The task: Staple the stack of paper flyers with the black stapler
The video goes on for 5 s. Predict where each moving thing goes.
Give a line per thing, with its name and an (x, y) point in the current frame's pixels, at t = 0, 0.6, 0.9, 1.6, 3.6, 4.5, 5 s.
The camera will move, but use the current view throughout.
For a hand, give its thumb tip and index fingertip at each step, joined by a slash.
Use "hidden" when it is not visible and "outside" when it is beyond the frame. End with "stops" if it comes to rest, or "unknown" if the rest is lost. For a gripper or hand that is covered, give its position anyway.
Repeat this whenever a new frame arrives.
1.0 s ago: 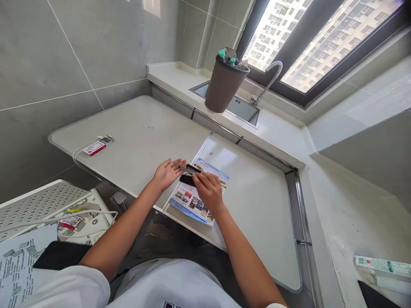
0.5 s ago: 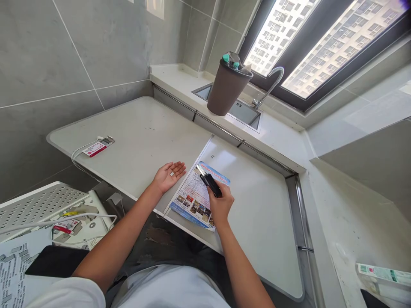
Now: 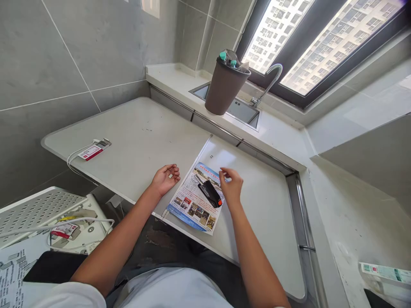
small strip of staples: (211, 156) (211, 159) (178, 170) hidden hidden hidden hidden
left hand: (174, 167)/(173, 166) (175, 167)/(174, 167) (175, 167)/(177, 167) (174, 212)/(158, 226) unknown
right hand: (218, 172)/(216, 169) (215, 160)/(209, 158) (185, 170)/(177, 171) (206, 198)/(200, 198) (205, 206)/(203, 210) stops

